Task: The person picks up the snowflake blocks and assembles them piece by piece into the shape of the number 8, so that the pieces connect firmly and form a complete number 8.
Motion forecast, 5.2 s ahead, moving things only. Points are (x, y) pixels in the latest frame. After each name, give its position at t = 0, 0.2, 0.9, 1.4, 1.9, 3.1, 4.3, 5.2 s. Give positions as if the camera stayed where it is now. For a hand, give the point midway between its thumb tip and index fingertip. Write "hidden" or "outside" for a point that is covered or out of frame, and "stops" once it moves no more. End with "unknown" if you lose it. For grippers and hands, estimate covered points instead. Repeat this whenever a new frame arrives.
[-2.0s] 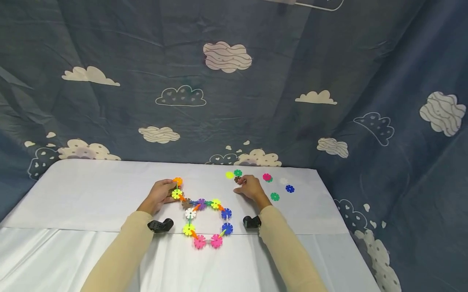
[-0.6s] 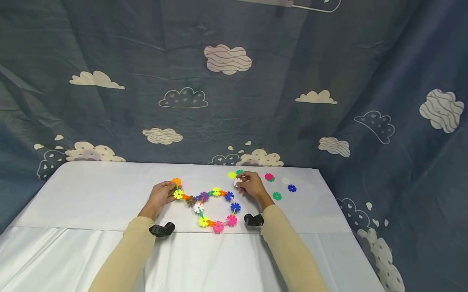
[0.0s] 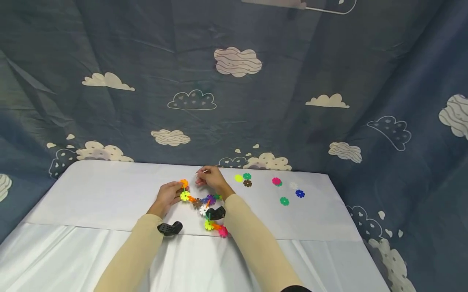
white snowflake block: (195, 180) (192, 178) (188, 178) (187, 181) stops
brown snowflake block: (248, 183) (248, 183) (248, 183) (248, 183) (248, 183) (222, 178) (191, 181) (190, 179)
right hand: (205, 173) (201, 173) (196, 174) (194, 176) (211, 171) (230, 176) (199, 176) (228, 172)

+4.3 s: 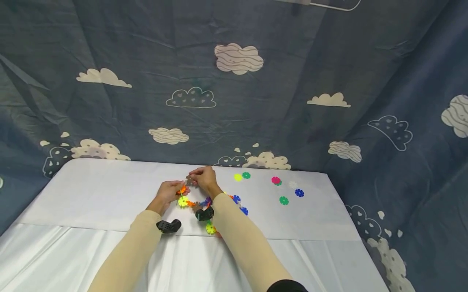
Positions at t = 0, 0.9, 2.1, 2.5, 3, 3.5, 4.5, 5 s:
multicolored snowflake block assembly: (201, 206) (207, 207) (208, 208) (205, 209) (204, 209) (204, 209) (210, 209) (212, 204)
yellow snowflake block: (238, 177) hidden (225, 178) (198, 179) (196, 180) (195, 181) stops
right hand: (198, 175) (227, 171) (233, 177) (208, 179) (206, 180) (205, 181) (247, 211) (245, 190)

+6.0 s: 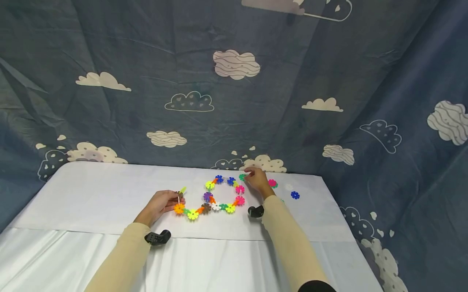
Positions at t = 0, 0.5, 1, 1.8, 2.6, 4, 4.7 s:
green snowflake block: (243, 177) (243, 178) (245, 174) (186, 184) (180, 187) stops
right hand: (250, 174) (250, 178) (251, 172) (194, 180) (189, 182) (267, 188) (287, 200)

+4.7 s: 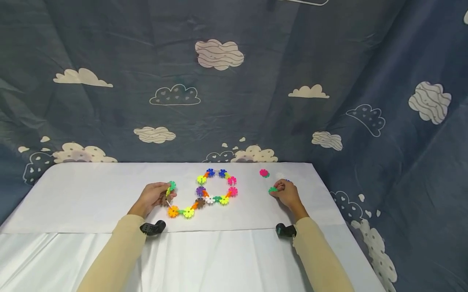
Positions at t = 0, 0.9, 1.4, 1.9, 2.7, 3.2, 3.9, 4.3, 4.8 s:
brown snowflake block: (168, 198) (167, 199) (167, 200) (167, 200) (164, 202) stops
green snowflake block: (273, 190) (187, 180) (178, 181) (176, 183) (176, 183) stops
blue snowflake block: (286, 183) (286, 183) (286, 183) (286, 183) (286, 183) (287, 183) (287, 183) (275, 182) (220, 175)
right hand: (279, 189) (197, 179) (188, 180) (186, 181) (195, 175) (273, 172) (294, 182) (282, 178) (227, 173)

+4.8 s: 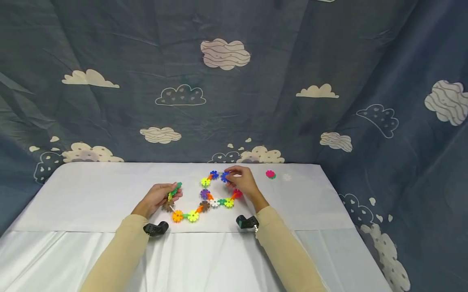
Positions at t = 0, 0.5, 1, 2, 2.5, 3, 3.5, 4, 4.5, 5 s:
blue snowflake block: (225, 176) (189, 181) (184, 182) (183, 183) (181, 183) stops
pink snowflake block: (270, 174) (270, 174) (270, 174) (270, 174) (270, 174) (270, 174) (270, 175) (233, 178) (194, 183) (188, 184)
right hand: (233, 174) (197, 177) (193, 177) (194, 177) (247, 167) (278, 172) (276, 174) (240, 178) (204, 184) (199, 185)

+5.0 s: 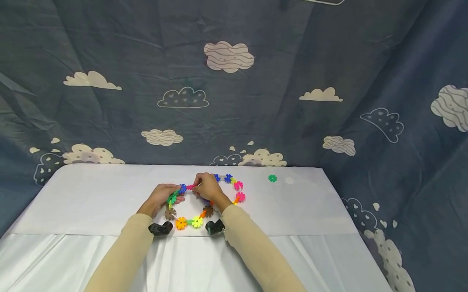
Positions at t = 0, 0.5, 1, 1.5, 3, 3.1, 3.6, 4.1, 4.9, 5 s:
green snowflake block: (273, 178) (273, 178) (273, 178) (273, 178) (267, 178) (260, 177) (201, 184) (193, 185) (189, 185) (189, 184)
right hand: (201, 187) (200, 187) (197, 188) (224, 178) (273, 176) (266, 175) (210, 180) (202, 182) stops

